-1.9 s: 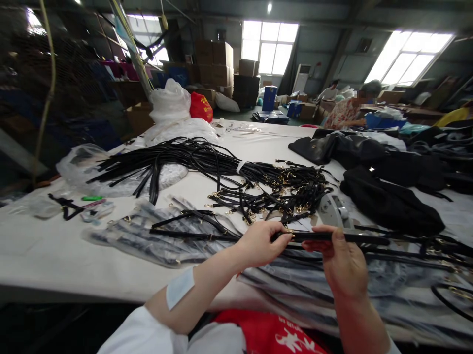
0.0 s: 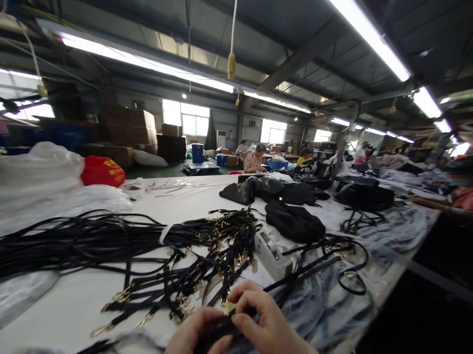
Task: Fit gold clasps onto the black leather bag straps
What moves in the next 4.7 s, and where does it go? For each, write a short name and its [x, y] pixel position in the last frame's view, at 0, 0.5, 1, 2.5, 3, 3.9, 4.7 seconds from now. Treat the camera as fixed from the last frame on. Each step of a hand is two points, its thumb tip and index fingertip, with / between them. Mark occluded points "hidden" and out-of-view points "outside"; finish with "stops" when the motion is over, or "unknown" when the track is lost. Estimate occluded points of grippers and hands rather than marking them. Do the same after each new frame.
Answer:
black leather strap with gold clasps: [231, 323] [233, 324] [226, 322] [214, 349] [217, 347] [224, 349] [222, 349]
right hand: [233, 321]/[238, 330] [238, 323]/[241, 329] [234, 343]/[228, 326] [227, 338]/outside [226, 346]/outside [226, 351]/outside outside

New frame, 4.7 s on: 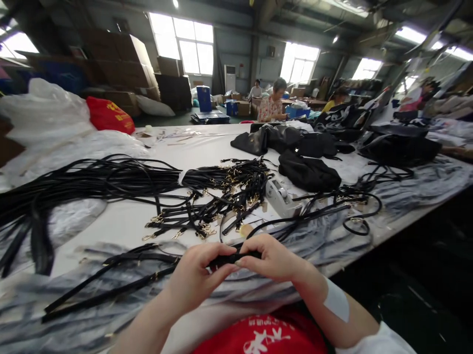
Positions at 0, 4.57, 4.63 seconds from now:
black leather strap with gold clasps: [236, 258] [361, 197] [361, 205]
pair of black straps with gold clasps: [159, 272] [340, 200] [345, 205]
left hand: [234, 265]/[234, 256] [371, 197]/[357, 194] [370, 209]/[358, 203]
right hand: [238, 264]/[243, 269] [413, 197]/[419, 189] [397, 219]/[400, 212]

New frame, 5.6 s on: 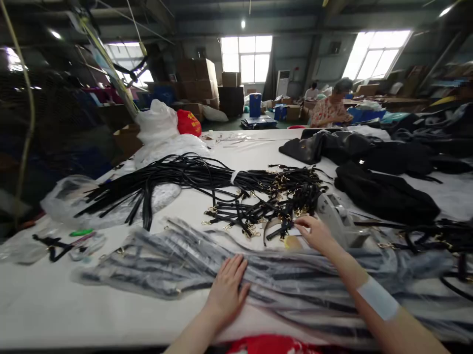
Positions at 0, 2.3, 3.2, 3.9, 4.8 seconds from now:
long black leather strap: hidden [338, 254] [315, 270] [349, 267] [343, 265]
short black strap with gold clasp: hidden hidden hidden [235, 208] [256, 274]
left hand: [247, 285]/[248, 261] [225, 273]/[225, 281] [257, 237]/[255, 246] [243, 204]/[244, 205] [273, 242]/[272, 253]

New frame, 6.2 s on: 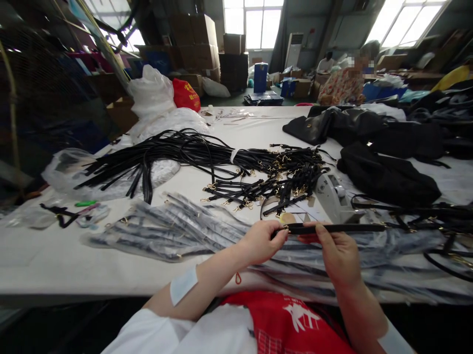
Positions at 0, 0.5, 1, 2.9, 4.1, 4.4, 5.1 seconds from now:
long black leather strap: [340, 228] [316, 218] [320, 231] [330, 230] [330, 233] [328, 237] [322, 237]
short black strap with gold clasp: [260, 246] [274, 234] [275, 235] [287, 240] [284, 239] [284, 236] [277, 234]
left hand: [287, 234]/[284, 244] [287, 233]/[286, 242] [292, 241]/[289, 238] [305, 249]/[300, 245] [302, 245]/[297, 239] [294, 237]/[296, 236] [290, 233]/[277, 239]
right hand: [314, 227]/[304, 224] [303, 233]/[291, 233] [339, 232]/[317, 235] [303, 238]/[304, 251] [302, 233]/[296, 241] [292, 241]/[288, 230] [290, 235]/[288, 235]

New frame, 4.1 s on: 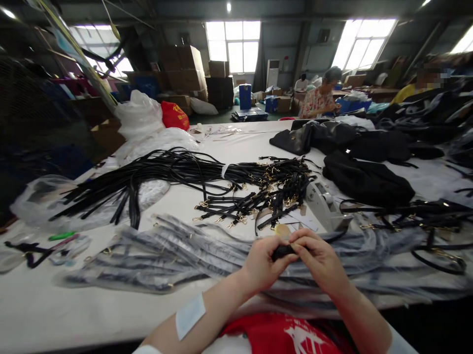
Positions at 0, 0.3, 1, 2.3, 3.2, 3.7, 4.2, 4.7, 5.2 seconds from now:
long black leather strap: [321, 242] [320, 246] [315, 246] [322, 258] [333, 259] [339, 259] [341, 260] [303, 243] [269, 241]
short black strap with gold clasp: [279, 253] [279, 249] [273, 247] [259, 247] [264, 256] [264, 250] [259, 250] [213, 246] [184, 235]
left hand: [297, 257]/[292, 251] [288, 250]/[291, 248] [285, 246]/[272, 254] [266, 256]/[264, 262] [276, 264]/[271, 266] [276, 253]/[276, 256] [272, 256]/[271, 259] [214, 238]/[209, 239] [236, 238]/[235, 228]
right hand: [296, 245]/[291, 253] [287, 254]/[282, 243] [284, 248]/[282, 248] [283, 251]/[280, 254] [280, 252]/[288, 269] [283, 247]/[286, 260] [279, 256]/[285, 265] [280, 253]/[279, 253] [262, 188]/[262, 189]

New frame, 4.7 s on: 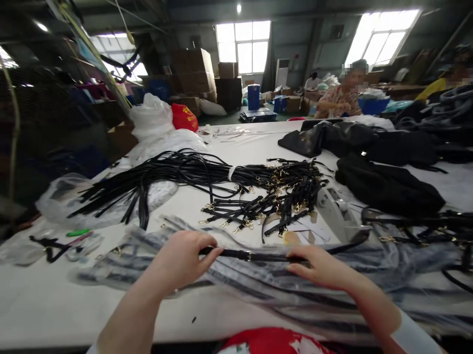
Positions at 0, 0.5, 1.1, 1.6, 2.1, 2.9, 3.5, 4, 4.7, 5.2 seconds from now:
long black leather strap: [314, 256] [275, 250] stops
short black strap with gold clasp: [218, 252] [190, 238] stops
long black leather strap: hidden hidden [231, 179] [276, 256] [299, 245] [294, 248] [304, 252] [295, 254] [309, 241] [316, 245]
short black strap with gold clasp: hidden hidden hidden hidden hidden hidden [221, 217] [221, 217] [224, 207] [211, 210]
left hand: [220, 245]/[215, 246] [242, 244]/[241, 233] [241, 245]/[242, 234] [273, 249]/[270, 259] unknown
right hand: [288, 264]/[288, 263] [270, 192]/[270, 193] [260, 184]/[262, 181] [290, 269]/[293, 275] [440, 202]/[438, 201] [315, 232]/[315, 242] [268, 255]/[266, 255] [264, 258]/[265, 268] [271, 256]/[270, 264] [278, 256]/[277, 261]

